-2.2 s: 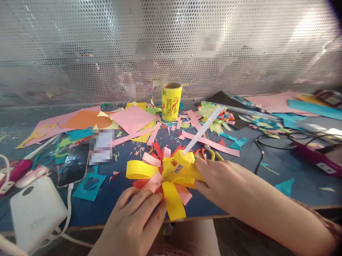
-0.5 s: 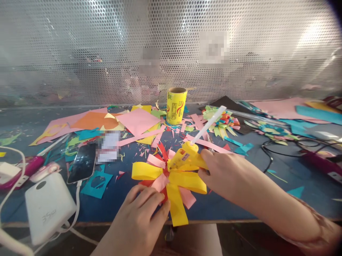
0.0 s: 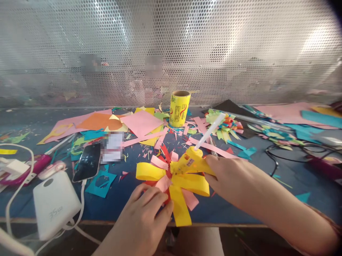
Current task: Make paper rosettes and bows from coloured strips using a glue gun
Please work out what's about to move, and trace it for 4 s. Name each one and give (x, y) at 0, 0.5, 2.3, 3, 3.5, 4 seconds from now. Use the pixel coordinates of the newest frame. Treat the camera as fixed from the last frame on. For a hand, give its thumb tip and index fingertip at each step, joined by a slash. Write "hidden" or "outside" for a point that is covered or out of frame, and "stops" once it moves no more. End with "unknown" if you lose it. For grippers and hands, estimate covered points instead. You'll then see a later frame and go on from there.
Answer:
yellow hot glue gun: (191, 162) (190, 160) hidden (282, 154) stops
yellow, pink and red paper rosette: (171, 183) (171, 182) (171, 182) (172, 178) (167, 177) (164, 176)
left hand: (167, 210)/(174, 204) (169, 212)/(175, 204) (155, 194)/(162, 191) (162, 191)/(164, 189) (151, 192)/(158, 188) (142, 192)/(153, 188)

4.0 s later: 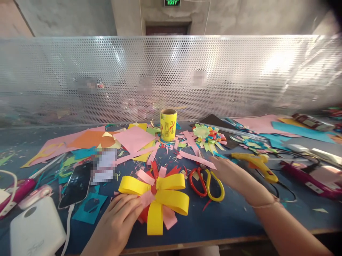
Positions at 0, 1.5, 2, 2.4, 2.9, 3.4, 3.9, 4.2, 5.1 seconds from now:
long pink paper strip: (199, 160) (188, 249) (182, 251) (177, 252) (171, 253) (153, 184) (153, 168) (158, 172) (163, 179)
right hand: (214, 166)/(210, 166) outside/(183, 248) unknown

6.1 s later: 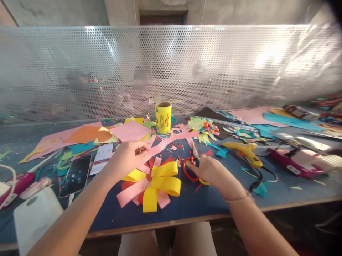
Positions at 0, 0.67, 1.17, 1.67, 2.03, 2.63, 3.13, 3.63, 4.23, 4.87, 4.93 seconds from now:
red and yellow handled scissors: hidden (195, 159) (190, 165) (188, 165) (189, 167) (189, 167) (198, 160) (201, 157) stops
long pink paper strip: (165, 143) (146, 139) (167, 139) (159, 147) (161, 149) (160, 151) (147, 160) (145, 163) (147, 171) (147, 175) (147, 176)
left hand: (147, 152)/(150, 154) (144, 138)/(144, 139) (159, 142)/(160, 143) (159, 145)/(160, 146) (161, 147)/(162, 148) (160, 149)/(161, 150) (149, 154)/(151, 155) (149, 157)/(150, 158) (141, 165)/(144, 168) (142, 175)/(145, 180) (142, 176)/(145, 181)

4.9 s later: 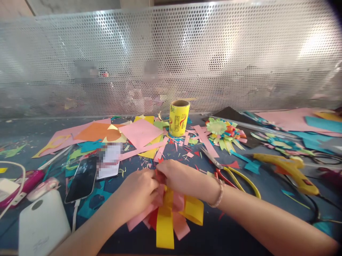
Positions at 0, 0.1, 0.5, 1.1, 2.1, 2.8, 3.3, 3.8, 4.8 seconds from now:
red and yellow handled scissors: (227, 174) (227, 174) (227, 174) (227, 174) (227, 174) (228, 164) (213, 179) (207, 185) (221, 170)
short cut pink paper strip: (178, 201) (178, 201) (178, 201) (180, 201) (184, 192) (156, 172) (162, 157) (171, 163) (159, 165)
left hand: (153, 188)/(156, 195) (154, 190)/(156, 196) (157, 191)/(159, 200) (155, 193)/(161, 201) (177, 174)/(172, 167) (158, 158)/(154, 160) (157, 154)/(158, 158) (161, 158)/(162, 162) (160, 157)/(160, 155)
right hand: (165, 175)/(162, 181) (165, 175)/(160, 179) (168, 178)/(166, 187) (187, 187)/(181, 198) (193, 173)/(181, 172) (231, 172)/(230, 175) (200, 186)/(212, 185) (194, 182)/(210, 190) (214, 165)/(220, 173)

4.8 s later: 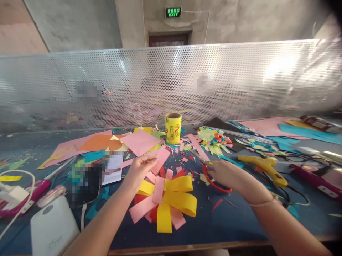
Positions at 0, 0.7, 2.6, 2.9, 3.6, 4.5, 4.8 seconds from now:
red and yellow handled scissors: (209, 169) (211, 169) (205, 167) (204, 166) (202, 173) (190, 174) (191, 179)
short cut pink paper strip: (159, 160) (165, 191) (164, 188) (163, 188) (163, 189) (160, 190) (160, 189)
left hand: (159, 159)/(159, 158) (156, 189)/(162, 191) (159, 184)/(167, 185) (163, 174)/(165, 177) (163, 175)/(165, 179) (160, 173)/(161, 176) (158, 172)/(161, 174)
right hand: (204, 166)/(210, 173) (170, 177)/(171, 179) (201, 167)/(206, 169) (195, 166)/(200, 168) (200, 183)/(207, 177) (188, 176)/(198, 180) (189, 183)/(195, 180)

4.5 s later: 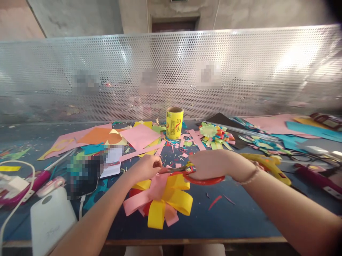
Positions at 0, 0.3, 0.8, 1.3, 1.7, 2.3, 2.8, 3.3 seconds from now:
red and yellow handled scissors: (190, 171) (190, 176) (191, 180) (184, 183) stops
right hand: (187, 173)/(197, 176) (187, 179)/(194, 176) (192, 187)/(194, 178) (186, 188)/(188, 184) (187, 188)/(190, 188) (186, 188)/(188, 184) stops

